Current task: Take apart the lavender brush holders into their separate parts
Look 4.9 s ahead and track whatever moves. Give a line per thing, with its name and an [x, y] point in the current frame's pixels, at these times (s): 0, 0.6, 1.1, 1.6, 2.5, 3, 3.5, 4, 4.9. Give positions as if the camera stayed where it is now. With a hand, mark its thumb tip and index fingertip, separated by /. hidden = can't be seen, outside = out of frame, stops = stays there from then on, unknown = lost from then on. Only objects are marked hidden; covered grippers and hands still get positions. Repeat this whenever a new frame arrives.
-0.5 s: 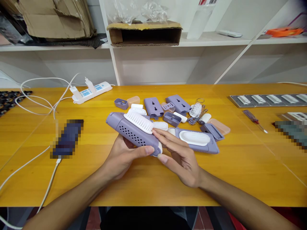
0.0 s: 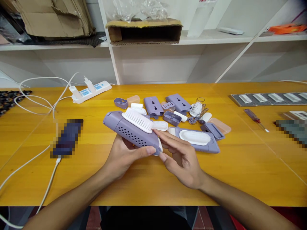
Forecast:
lavender ribbed holder body with white brush: [135, 131] [133, 130] [136, 132] [140, 135] [149, 155] [147, 174] [149, 172] [140, 161] [131, 139]
white lint roller: [160, 147] [158, 146] [160, 150] [164, 158] [170, 156] [162, 172] [166, 172] [179, 145] [158, 132]
lavender end cap with button hole: [111, 119] [109, 119] [113, 117] [120, 118] hidden hidden hidden [126, 181] hidden
left hand: [156, 148]/[145, 129] [154, 147]/[145, 126] [155, 146]/[141, 130] [158, 149]/[145, 134] [151, 166]/[159, 144] [163, 199]/[157, 169] [164, 199]/[151, 162] [154, 174]/[142, 146] [142, 144]/[128, 134]
right hand: [158, 155]/[155, 131] [158, 158]/[154, 131] [152, 156]/[158, 149] [152, 161]/[156, 155] [162, 163]/[167, 161] [156, 184]/[156, 171] [166, 171]/[162, 167] [185, 138]/[175, 141] [163, 134]/[155, 127]

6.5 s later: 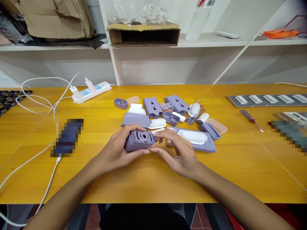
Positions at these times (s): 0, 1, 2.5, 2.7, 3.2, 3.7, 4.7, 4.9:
lavender ribbed holder body with white brush: [138, 141] [133, 133] [142, 137] [143, 137] [144, 139] [141, 138] [136, 130] [136, 131]
lavender end cap with button hole: hidden [149, 148] [162, 137] [163, 138] [163, 140] [167, 139] [169, 136] [171, 136]
lavender slotted oval plate: hidden hidden hidden hidden hidden [158, 137] [151, 131] [152, 132]
long wire spring: hidden hidden hidden hidden hidden [164, 137] [158, 132] [158, 132]
left hand: [147, 152]/[143, 130] [131, 121]/[131, 120] [143, 142]/[142, 122] [144, 142]/[143, 122] [141, 143]/[144, 125] [134, 140]/[138, 122] [129, 135]/[132, 118] [128, 135]/[132, 119]
right hand: [154, 149]/[154, 138] [159, 145]/[156, 135] [162, 142]/[164, 129] [162, 143]/[164, 131] [161, 145]/[164, 131] [165, 141]/[166, 129] [172, 139]/[167, 125] [175, 139]/[169, 125]

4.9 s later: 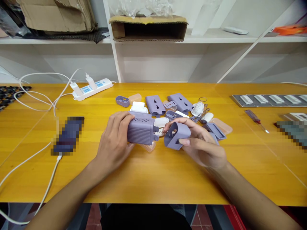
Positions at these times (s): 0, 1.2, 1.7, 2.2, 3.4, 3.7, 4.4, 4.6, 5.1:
lavender ribbed holder body with white brush: [140, 130] [142, 130] [145, 128] [143, 131] [125, 123] [116, 120] [126, 159] [127, 152] [125, 136]
lavender end cap with button hole: [177, 136] [176, 141] [180, 138] [182, 137] [199, 130] [206, 128] [203, 131] stops
lavender slotted oval plate: [156, 132] hidden hidden hidden [151, 120] [164, 104] [156, 112] stops
long wire spring: [163, 132] [166, 137] [172, 134] [172, 132] [168, 123] [183, 116] [175, 122] stops
left hand: [131, 133]/[136, 117] [133, 133]/[148, 120] [142, 134]/[121, 120] [138, 127]/[124, 120] [124, 118]/[123, 118] [114, 113]/[112, 117] [135, 140]/[120, 144] [133, 131]/[123, 140] [130, 127]/[119, 134]
right hand: [181, 139]/[175, 124] [161, 146]/[171, 138] [163, 139]/[178, 136] [164, 138]/[180, 136] [185, 127]/[198, 126] [192, 124]/[203, 122] [188, 128]/[199, 125] [188, 130]/[199, 126] [191, 130]/[200, 125]

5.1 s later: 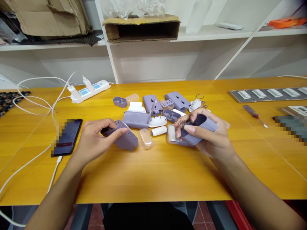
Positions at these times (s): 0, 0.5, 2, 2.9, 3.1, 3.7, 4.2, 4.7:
lavender ribbed holder body with white brush: [122, 136] [126, 134] [129, 133] stops
lavender end cap with button hole: [199, 129] [197, 128] [176, 150] [169, 153] [166, 153] [172, 151] [184, 142] [175, 154]
lavender slotted oval plate: [152, 111] [151, 111] [134, 132] [152, 144] [153, 143] [154, 141] [154, 141] [155, 144]
long wire spring: [172, 120] [171, 120] [153, 141] [164, 150] [164, 148] [166, 147] [161, 149] [163, 148]
left hand: [127, 128]/[116, 134] [136, 146]/[135, 157] [143, 140]/[140, 129] [155, 157]/[155, 134] [157, 158]/[157, 135] [158, 153]/[161, 139] [157, 149]/[161, 142] [160, 153]/[163, 141]
right hand: [185, 128]/[195, 123] [183, 126]/[194, 122] [172, 155]/[159, 140] [157, 158]/[153, 140] [156, 152]/[154, 141] [158, 152]/[156, 139] [156, 152]/[153, 140] [157, 152]/[155, 144]

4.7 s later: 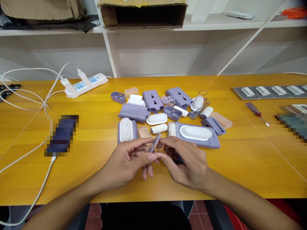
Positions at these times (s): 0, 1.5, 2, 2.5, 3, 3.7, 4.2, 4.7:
lavender end cap with button hole: [177, 155] [172, 159] [174, 160] [176, 159] [179, 172] [177, 170] [174, 155] [180, 151]
lavender slotted oval plate: [154, 144] [154, 160] [155, 162] [156, 156] [157, 158] [155, 158] [149, 150] [146, 143]
long wire spring: [163, 148] [168, 158] [172, 159] [173, 158] [169, 157] [168, 153] [163, 154] [166, 148]
left hand: [160, 154]/[163, 140] [154, 168]/[171, 153] [155, 170]/[169, 158] [150, 166]/[171, 164] [149, 167]/[177, 168] [151, 165]/[170, 149] [157, 167]/[161, 139] [150, 157]/[157, 130]
right hand: [157, 153]/[155, 144] [152, 168]/[157, 156] [155, 176]/[158, 159] [159, 172]/[154, 164] [164, 166]/[155, 160] [159, 165]/[157, 160] [157, 162]/[155, 151] [163, 157]/[160, 143]

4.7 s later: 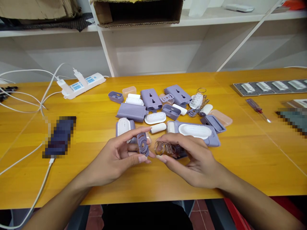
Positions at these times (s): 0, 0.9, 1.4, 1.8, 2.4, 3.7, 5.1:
lavender end cap with button hole: [178, 151] [174, 147] [156, 143] [149, 138] [153, 148] [132, 131] [134, 134]
lavender slotted oval plate: [142, 144] [158, 166] [155, 166] stops
long wire spring: [164, 148] [188, 129] [191, 127] [178, 132] [196, 149] [228, 118] [216, 101]
left hand: [148, 158]/[154, 130] [156, 164]/[159, 162] [157, 152]/[147, 142] [151, 145]/[142, 128] [155, 156]/[151, 131] [136, 133]/[131, 123] [139, 137]/[133, 124]
right hand: [161, 157]/[157, 143] [201, 123]/[191, 115] [215, 119]/[201, 113] [164, 143]/[164, 133] [157, 149]/[154, 151] [178, 130]/[178, 130] [243, 81]/[240, 89]

